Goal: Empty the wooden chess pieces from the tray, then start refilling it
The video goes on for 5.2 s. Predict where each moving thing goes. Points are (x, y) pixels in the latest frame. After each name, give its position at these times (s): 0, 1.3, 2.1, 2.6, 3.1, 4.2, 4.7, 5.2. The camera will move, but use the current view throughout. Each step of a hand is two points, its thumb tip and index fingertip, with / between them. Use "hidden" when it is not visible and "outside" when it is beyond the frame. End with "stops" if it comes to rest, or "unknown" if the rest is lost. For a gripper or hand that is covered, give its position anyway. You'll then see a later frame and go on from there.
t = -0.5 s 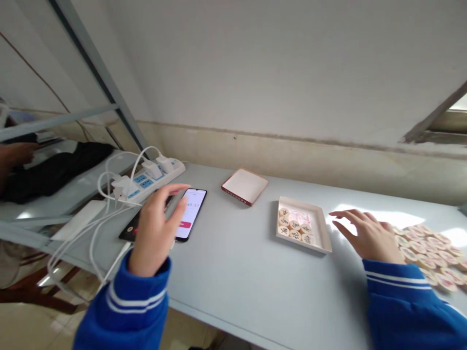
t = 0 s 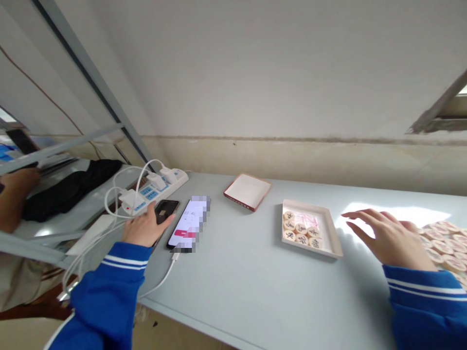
round wooden chess piece: (313, 234) (313, 234) (313, 234) (313, 234) (313, 234) (314, 229) (322, 232) (379, 232)
left hand: (174, 212)/(155, 202) (147, 210)/(146, 199) (141, 222)/(146, 212) stops
right hand: (350, 221)/(343, 218) (347, 226)/(343, 220) (346, 228)/(342, 222) (344, 229)/(341, 223) (345, 229)/(341, 224) (317, 237)/(310, 224) (330, 237)/(325, 222) (377, 236)/(374, 230)

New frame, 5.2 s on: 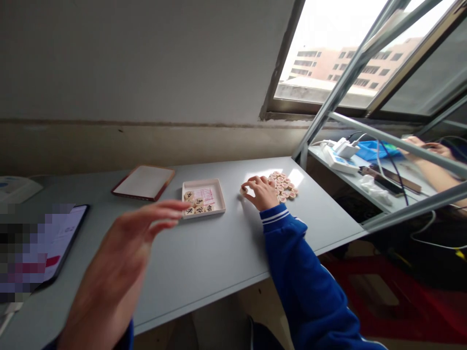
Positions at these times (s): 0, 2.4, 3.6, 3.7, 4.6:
round wooden chess piece: (209, 207) (214, 201) (257, 198) (257, 198) hidden
right hand: (242, 191)/(242, 188) (214, 204)/(211, 202) (256, 200)/(255, 197) (258, 199)/(256, 195) (206, 211)/(200, 204)

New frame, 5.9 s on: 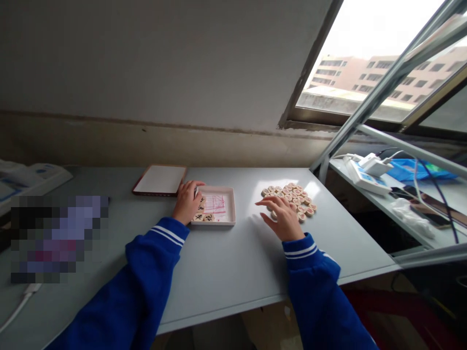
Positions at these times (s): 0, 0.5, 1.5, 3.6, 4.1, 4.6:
right hand: (261, 213)/(255, 204) (209, 206)/(208, 198) (204, 217)/(200, 210) unknown

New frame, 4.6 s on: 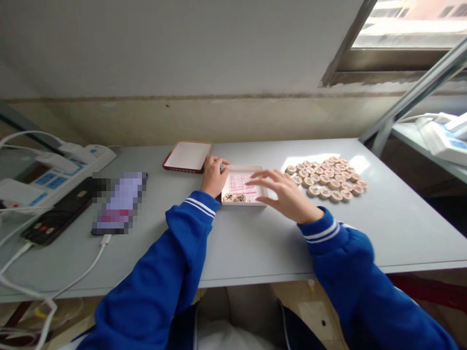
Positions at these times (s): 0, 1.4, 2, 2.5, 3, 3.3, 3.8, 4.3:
round wooden chess piece: (228, 197) (228, 197) (228, 198) (286, 190) (288, 186) (288, 186) hidden hidden
folded red-printed chessboard sheet: (242, 185) (242, 185) (242, 185) (242, 185) (242, 185) (242, 185) (254, 180) (275, 200)
left hand: (225, 168)/(229, 166) (224, 167)/(230, 166) (224, 167)/(230, 167) (224, 166)/(230, 167) (223, 165)/(229, 165) (222, 167)/(229, 165) (221, 166)/(227, 164) (221, 156)/(226, 154)
right hand: (257, 196)/(250, 187) (290, 183)/(285, 166) (227, 200)/(222, 198) (289, 196)/(285, 187) (288, 189)/(286, 176) (240, 189)/(232, 170) (248, 179)/(249, 178) (271, 190)/(272, 180)

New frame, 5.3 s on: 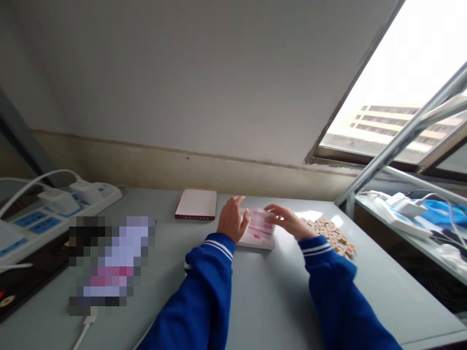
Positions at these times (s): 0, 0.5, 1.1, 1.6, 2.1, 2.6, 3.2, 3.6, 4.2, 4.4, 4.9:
folded red-printed chessboard sheet: (260, 227) (250, 228) (251, 229) (251, 227) (252, 230) (252, 230) (252, 231) (251, 232) (250, 232) (251, 233) (261, 249)
round wooden chess piece: hidden hidden hidden hidden hidden hidden hidden hidden (295, 227) (283, 221) (253, 224)
shallow white square tray: (256, 231) (256, 231) (256, 231) (256, 231) (256, 231) (256, 231) (256, 231) (256, 231) (256, 231) (255, 232) (262, 244)
left hand: (246, 211)/(245, 198) (246, 226)/(252, 214) (243, 230)/(247, 225) (243, 229)/(248, 225) (241, 231)/(249, 226) (241, 230)/(248, 229) (241, 229)/(248, 227) (241, 230)/(246, 224) (241, 230)/(244, 221) (241, 231)/(245, 221) (249, 230)/(252, 218)
right hand: (268, 219)/(265, 215) (258, 219)/(249, 214) (258, 222)/(249, 211) (256, 224)/(250, 212) (255, 228)/(249, 215) (254, 228)/(251, 216) (252, 228)/(249, 222) (281, 219)/(282, 216) (293, 228)/(292, 226) (281, 221)/(282, 219) (253, 230)/(251, 225)

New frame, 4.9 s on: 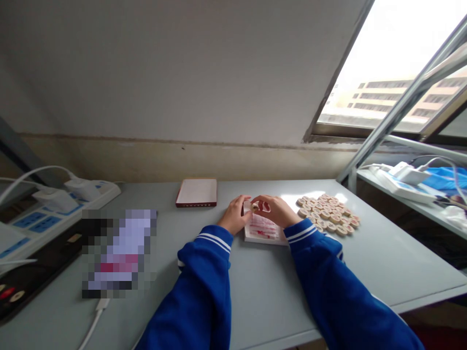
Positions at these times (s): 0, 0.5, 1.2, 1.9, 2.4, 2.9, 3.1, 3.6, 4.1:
round wooden chess piece: hidden hidden (302, 202) (255, 208) stops
round wooden chess piece: hidden hidden hidden hidden hidden (306, 207) (292, 206) (267, 211) (264, 211)
right hand: (255, 210)/(253, 206) (255, 209)/(252, 203) (301, 201)/(303, 201) (258, 213)/(255, 209) (284, 203)/(283, 201) (300, 211)/(304, 210) (290, 207)/(295, 208) (264, 214)/(267, 211) (297, 201)/(298, 200)

